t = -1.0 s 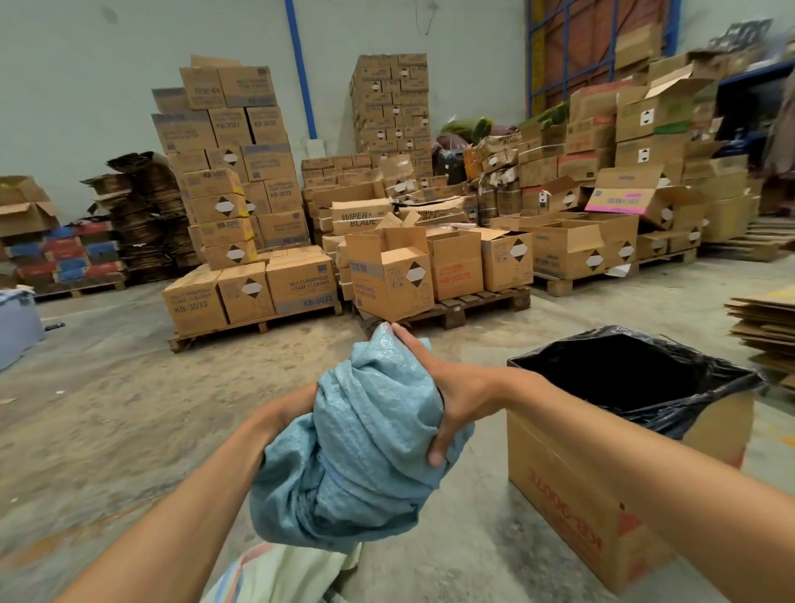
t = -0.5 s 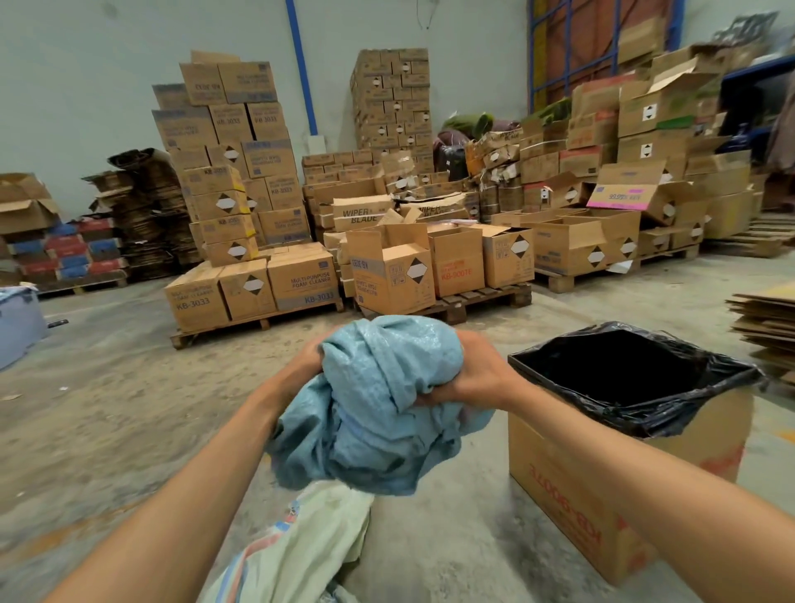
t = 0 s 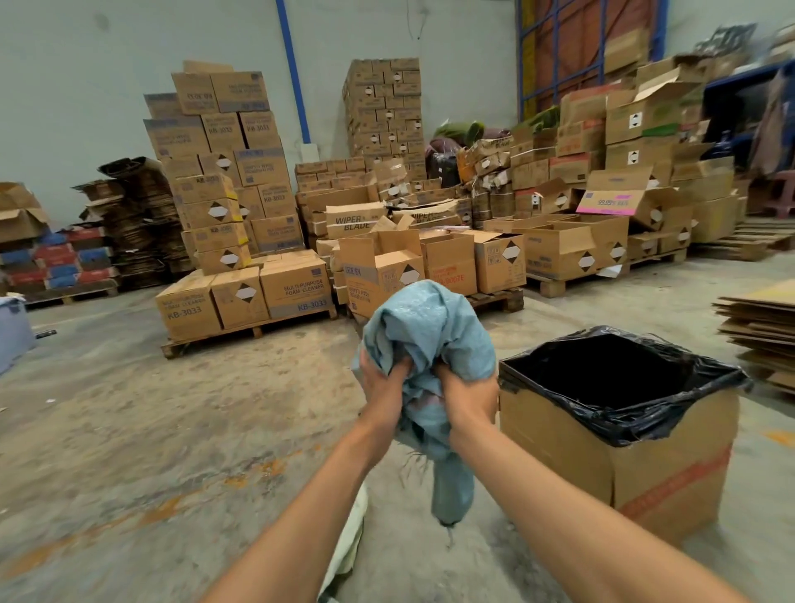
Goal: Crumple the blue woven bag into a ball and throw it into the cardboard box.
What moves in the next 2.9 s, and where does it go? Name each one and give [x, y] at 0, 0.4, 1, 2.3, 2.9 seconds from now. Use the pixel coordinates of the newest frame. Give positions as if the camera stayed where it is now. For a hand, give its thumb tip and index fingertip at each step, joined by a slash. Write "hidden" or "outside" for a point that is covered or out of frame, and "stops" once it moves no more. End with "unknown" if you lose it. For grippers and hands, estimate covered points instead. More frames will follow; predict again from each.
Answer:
blue woven bag: [426, 367] [454, 360] [480, 346] [555, 336] [607, 342]
left hand: [416, 343]/[385, 335] [463, 386]/[438, 332] [407, 369]/[399, 377] [508, 340]/[494, 344] [605, 399]/[585, 401]
right hand: [433, 360]/[464, 358] [459, 342]/[456, 347] [509, 334]/[504, 332] [588, 332]/[578, 330] [612, 344]/[643, 333]

